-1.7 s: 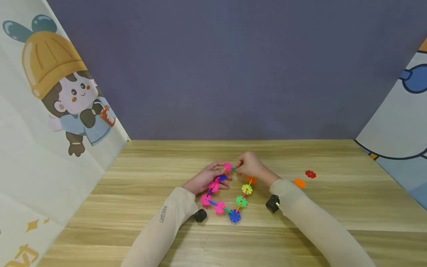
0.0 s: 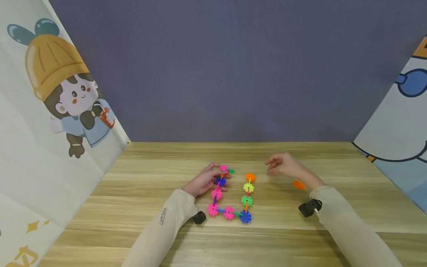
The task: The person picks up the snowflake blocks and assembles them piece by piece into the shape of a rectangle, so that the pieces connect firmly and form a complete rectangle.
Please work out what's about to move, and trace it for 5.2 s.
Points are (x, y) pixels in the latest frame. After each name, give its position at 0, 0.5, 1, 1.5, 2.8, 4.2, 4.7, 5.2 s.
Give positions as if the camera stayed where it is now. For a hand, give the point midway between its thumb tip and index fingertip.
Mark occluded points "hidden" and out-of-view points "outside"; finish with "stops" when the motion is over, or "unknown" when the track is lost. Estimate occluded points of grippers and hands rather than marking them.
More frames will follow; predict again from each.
multicolored snowflake block frame: (232, 197) (231, 197) (231, 195) (230, 195) (238, 195) (238, 196) stops
orange snowflake block: (299, 185) (299, 185) (297, 181) (290, 179) (243, 167) (239, 170) stops
right hand: (269, 170) (290, 177) (301, 183) (294, 179) (248, 166) (243, 169) stops

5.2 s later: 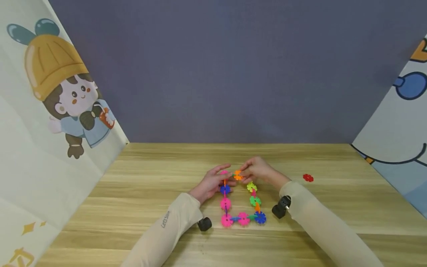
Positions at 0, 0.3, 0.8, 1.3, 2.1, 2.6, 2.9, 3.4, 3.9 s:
red snowflake block: (308, 178) (308, 178) (308, 178) (308, 178) (307, 177) (294, 177) (286, 177) (260, 172) (247, 174)
right hand: (242, 174) (241, 173) (263, 164) (293, 164) (311, 176) unknown

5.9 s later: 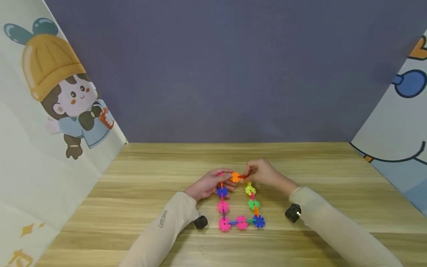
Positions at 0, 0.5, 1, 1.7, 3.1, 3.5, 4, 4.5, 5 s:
multicolored snowflake block frame: (238, 202) (238, 202) (238, 201) (240, 201) (238, 203) (240, 204) (236, 205) (232, 190) (234, 176)
orange snowflake block: (235, 177) (235, 177) (235, 177) (236, 177) (236, 177) (236, 177) (229, 179) (220, 167) (216, 160)
red snowflake block: (242, 177) (242, 177) (242, 176) (242, 176) (243, 178) (242, 176) (235, 177) (225, 164) (219, 155)
left hand: (234, 174) (235, 174) (234, 174) (234, 174) (235, 177) (235, 174) (228, 177) (219, 167) (215, 161)
right hand: (247, 179) (253, 172) (250, 177) (256, 174) (252, 176) (253, 174) (254, 177) (264, 183) (262, 180)

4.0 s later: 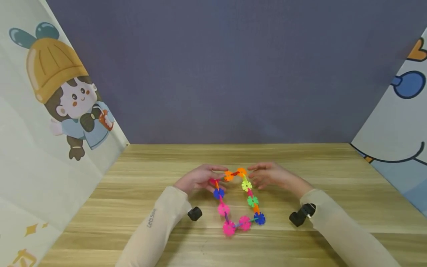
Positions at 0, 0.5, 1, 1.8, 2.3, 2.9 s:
multicolored snowflake block frame: (237, 201) (233, 186) (234, 173) (231, 172) (219, 185) (213, 199)
orange snowflake block: (229, 176) (220, 165) (216, 158) (212, 163) (198, 179) (191, 194)
red snowflake block: (235, 174) (225, 161) (219, 153) (214, 156) (199, 173) (192, 188)
left hand: (228, 174) (219, 164) (215, 159) (212, 165) (198, 181) (192, 192)
right hand: (253, 173) (263, 179) (262, 176) (259, 172) (245, 181) (238, 191)

